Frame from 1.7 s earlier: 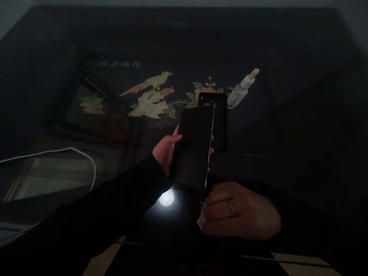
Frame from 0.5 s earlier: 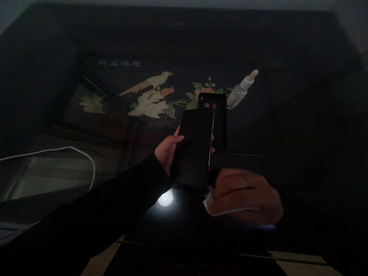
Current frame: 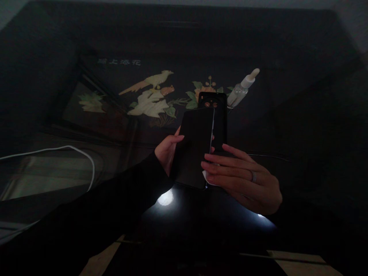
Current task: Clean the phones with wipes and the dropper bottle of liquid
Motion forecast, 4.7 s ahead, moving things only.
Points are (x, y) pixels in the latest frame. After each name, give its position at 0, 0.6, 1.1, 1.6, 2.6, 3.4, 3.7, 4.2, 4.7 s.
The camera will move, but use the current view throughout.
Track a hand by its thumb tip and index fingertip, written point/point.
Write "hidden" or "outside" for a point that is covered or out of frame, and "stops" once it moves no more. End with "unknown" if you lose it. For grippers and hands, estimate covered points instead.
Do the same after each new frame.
dark blue smartphone: (193, 147) (193, 149) (194, 149) (195, 150) (192, 149) (196, 151) (197, 152) (197, 154) (199, 157)
white wipe: (208, 179) (213, 195) (236, 165) (231, 163) (229, 158) (228, 162) (231, 167) (232, 164) (237, 169)
left hand: (186, 137)/(197, 122) (187, 139)/(198, 122) (186, 141)/(194, 119) (189, 144)/(191, 122) (190, 143)/(187, 119) (195, 148)/(189, 121) (197, 146)/(191, 121) (195, 149)/(189, 122) (198, 150)/(192, 122)
right hand: (217, 180)/(206, 181) (224, 202)/(214, 205) (224, 163)/(214, 162) (218, 157)/(216, 156) (227, 146)/(220, 143) (224, 154)/(223, 147) (219, 155)/(222, 150) (224, 154)/(226, 150) (230, 147)/(229, 153)

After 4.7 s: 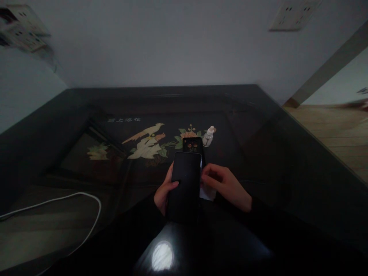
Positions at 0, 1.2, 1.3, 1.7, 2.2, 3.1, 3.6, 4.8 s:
dark blue smartphone: (185, 186) (179, 184) (172, 185) (165, 194) (181, 187) (178, 179) (177, 181) (182, 182)
white wipe: (208, 190) (220, 187) (218, 193) (219, 190) (222, 168) (173, 190) (179, 181) (175, 194)
left hand: (181, 180)/(178, 161) (168, 170)/(173, 155) (163, 167)/(175, 161) (154, 174)/(191, 174) (169, 170)/(188, 166) (160, 167)/(185, 163) (157, 166)/(184, 163) (156, 167)/(190, 169)
right hand: (200, 176)/(202, 180) (220, 185)/(215, 169) (216, 190)/(211, 175) (215, 184)/(212, 174) (223, 167)/(220, 161) (171, 239)/(167, 192) (171, 238)/(169, 189) (167, 253)/(164, 196)

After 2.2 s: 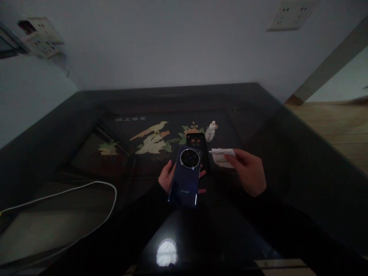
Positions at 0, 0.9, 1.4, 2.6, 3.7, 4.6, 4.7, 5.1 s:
white wipe: (223, 157) (179, 177) (184, 169) (181, 180) (193, 185) (197, 174) (193, 187) (198, 172)
left hand: (175, 160)/(192, 158) (166, 158)/(189, 155) (164, 158)/(188, 156) (163, 158)/(194, 160) (166, 158)/(190, 155) (170, 159)/(194, 157) stops
right hand: (224, 155)/(221, 151) (178, 217)/(173, 179) (178, 216)/(175, 176) (175, 226)/(171, 181) (194, 225)/(185, 188) (197, 214)/(189, 178) (197, 234)/(184, 192) (198, 209)/(191, 175)

